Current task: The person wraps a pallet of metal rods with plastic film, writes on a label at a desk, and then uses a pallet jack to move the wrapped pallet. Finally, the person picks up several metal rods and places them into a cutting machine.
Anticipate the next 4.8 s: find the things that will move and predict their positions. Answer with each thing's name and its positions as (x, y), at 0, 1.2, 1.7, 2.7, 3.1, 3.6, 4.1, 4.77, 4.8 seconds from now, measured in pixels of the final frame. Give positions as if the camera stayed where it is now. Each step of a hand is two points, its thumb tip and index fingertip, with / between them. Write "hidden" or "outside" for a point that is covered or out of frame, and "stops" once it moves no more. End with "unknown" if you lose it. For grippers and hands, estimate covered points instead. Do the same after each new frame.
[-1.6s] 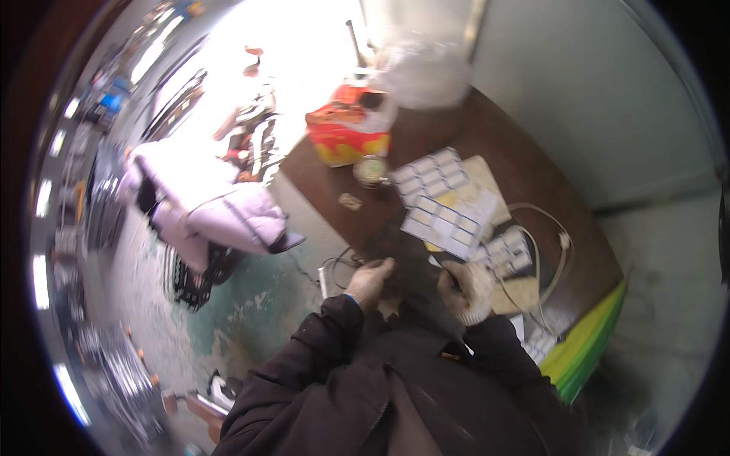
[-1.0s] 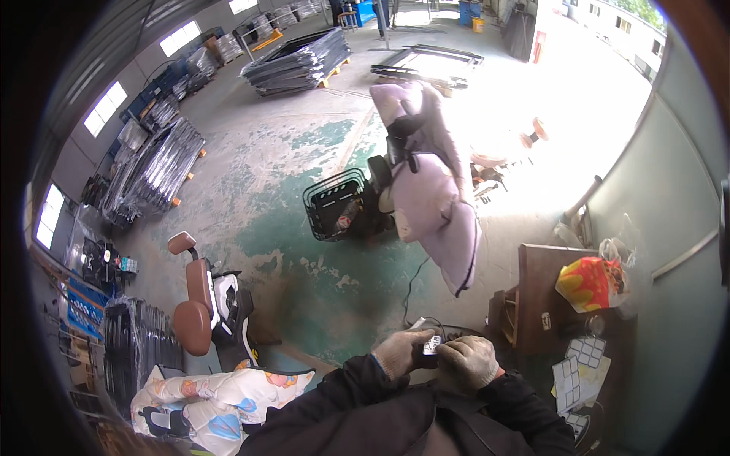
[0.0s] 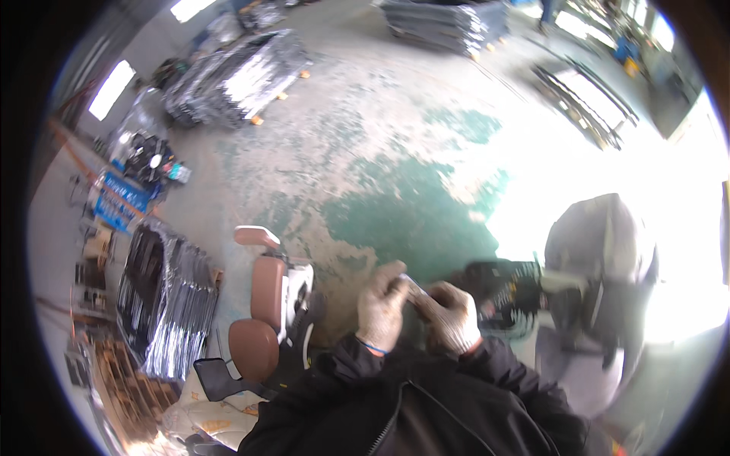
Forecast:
small white label: (407, 283) (372, 61) (406, 50) (378, 5) (376, 6) outside outside outside outside
left hand: (407, 283)/(406, 269) (298, 158)/(303, 159) (329, 91)/(327, 95) (333, 47)/(332, 50) (329, 26)/(329, 28) (330, 26)/(330, 28) (341, 7)/(341, 9) outside outside
right hand: (418, 297)/(421, 302) (374, 60)/(378, 66) (406, 49)/(406, 54) (378, 5)/(378, 8) (376, 5)/(376, 8) outside outside outside/(406, 1) outside/(406, 1)

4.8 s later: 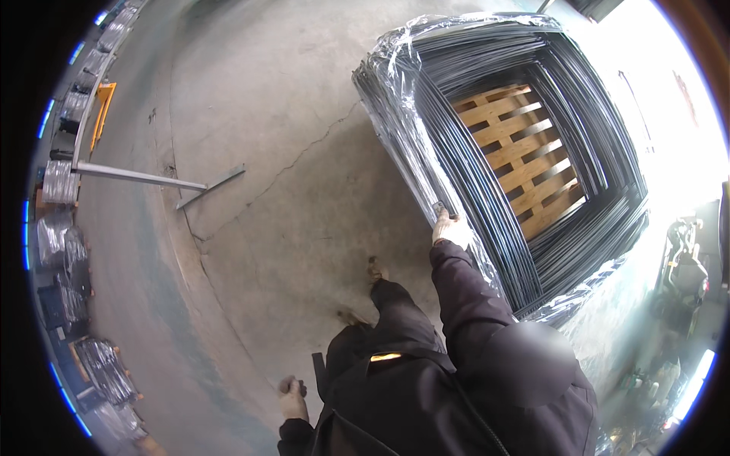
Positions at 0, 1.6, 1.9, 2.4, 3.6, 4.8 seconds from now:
left hand: (300, 382)/(300, 379) (202, 331)/(206, 330) (180, 317)/(182, 316) (129, 270)/(131, 271) (101, 228)/(103, 231) (91, 143)/(92, 145)
right hand: (443, 210)/(451, 218) (272, 244)/(287, 244) (180, 228)/(188, 227) (128, 218)/(132, 215) (93, 164)/(95, 161) (105, 106)/(108, 106)

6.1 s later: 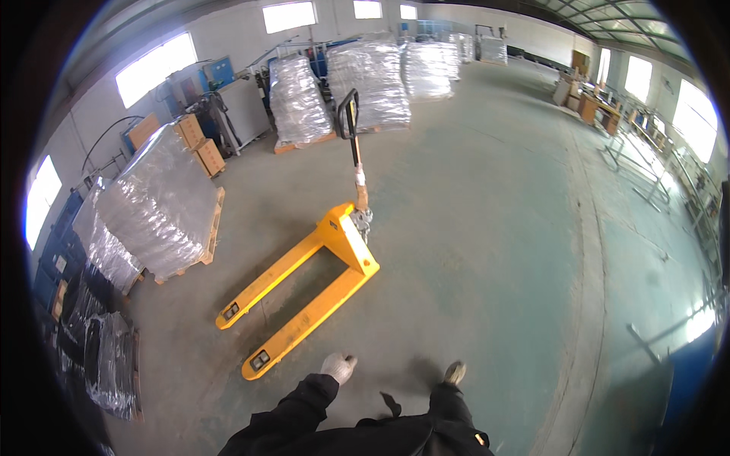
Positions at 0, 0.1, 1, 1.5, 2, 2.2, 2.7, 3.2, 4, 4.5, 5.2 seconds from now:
yellow pallet jack: (331, 260) (331, 260) (342, 143) (337, 128) (311, 116) (293, 119) (249, 129) (209, 159) (145, 225) (119, 300) (104, 416)
left hand: (353, 358)/(348, 360) (358, 323)/(353, 324) (348, 112)/(336, 107) (317, 127)/(314, 122) (290, 129)/(287, 124) (274, 128)/(273, 124) (244, 140)/(241, 135) (208, 163)/(206, 159) (155, 230)/(150, 226) (128, 322)/(124, 319) outside/(122, 454)
right hand: (481, 451)/(481, 452) (489, 426)/(488, 427) (385, 103)/(383, 99) (353, 104)/(348, 102) (324, 104)/(318, 102) (304, 105)/(299, 103) (243, 121)/(243, 118) (190, 156)/(191, 154) (126, 232)/(126, 228) (101, 302)/(100, 299) (90, 410)/(89, 405)

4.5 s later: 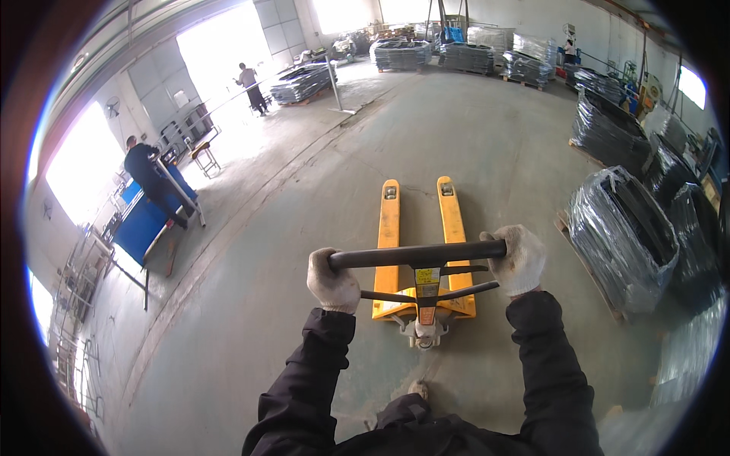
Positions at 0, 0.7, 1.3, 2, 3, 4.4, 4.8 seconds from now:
yellow pallet jack: (424, 287) (418, 126) (414, 85) (414, 64) (404, 57) (424, 44) (422, 42)
left hand: (337, 261)/(335, 255) (355, 126)/(356, 121) (386, 83)/(387, 80) (392, 68)/(391, 66) (366, 59)/(365, 58) (417, 42)/(417, 41) (421, 39)/(420, 38)
right hand: (483, 237)/(498, 243) (433, 106)/(440, 109) (437, 75)/(440, 75) (425, 54)/(428, 54) (397, 48)/(397, 48) (439, 39)/(440, 38) (440, 37)/(441, 36)

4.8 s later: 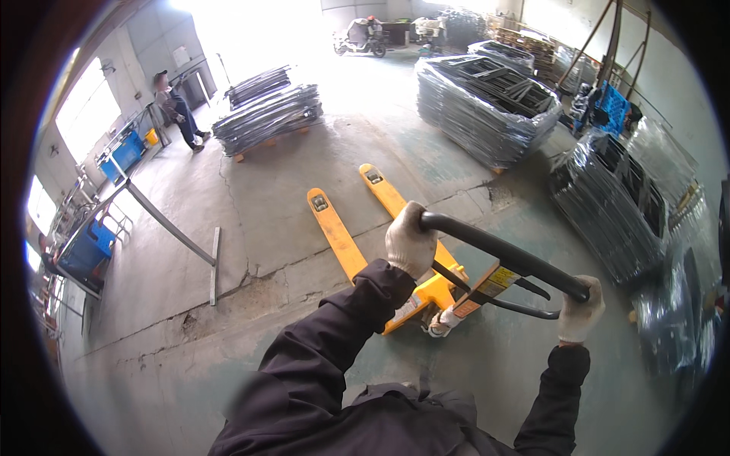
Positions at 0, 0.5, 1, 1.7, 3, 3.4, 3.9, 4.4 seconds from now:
yellow pallet jack: (408, 279) (467, 178) (442, 128) (398, 80) (272, 90) (252, 91) (238, 96) (241, 98)
left hand: (431, 223)/(426, 218) (431, 157)/(432, 150) (437, 108)/(436, 106) (391, 96)/(390, 93) (227, 111)/(226, 112) (213, 109)/(212, 108) (217, 103)/(215, 102) (222, 131)/(222, 129)
right hand: (569, 281)/(575, 281) (543, 153)/(545, 150) (499, 94)/(503, 93) (404, 61)/(408, 60) (266, 72)/(270, 72) (254, 75)/(257, 73) (256, 78)/(255, 76) (253, 117)/(253, 114)

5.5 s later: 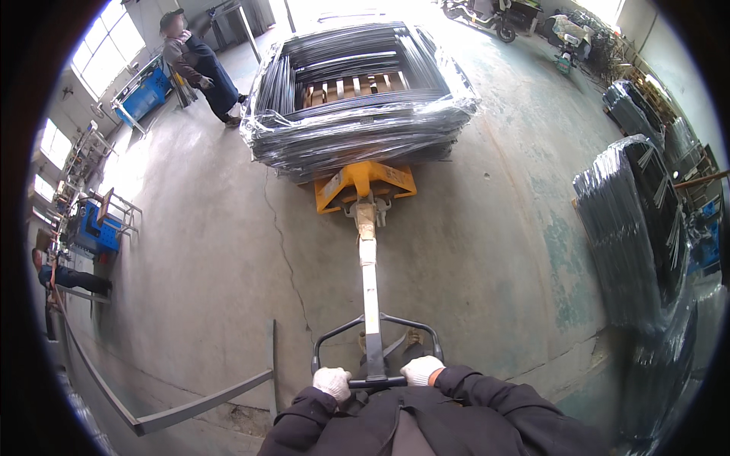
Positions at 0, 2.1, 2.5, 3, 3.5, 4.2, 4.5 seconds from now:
yellow pallet jack: (365, 196) (365, 204) (357, 217) (355, 215) (362, 202) (362, 201) (360, 208)
left hand: (344, 385)/(343, 382) (352, 388)/(353, 383) (318, 319)/(319, 319) (330, 350)/(331, 349) (354, 390)/(356, 385) (355, 391)/(358, 387) (341, 341)/(340, 336)
right hand: (410, 380)/(411, 377) (415, 380)/(416, 376) (421, 305)/(423, 302) (418, 348)/(422, 340) (413, 387)/(415, 380) (413, 388)/(416, 381) (427, 336)/(431, 324)

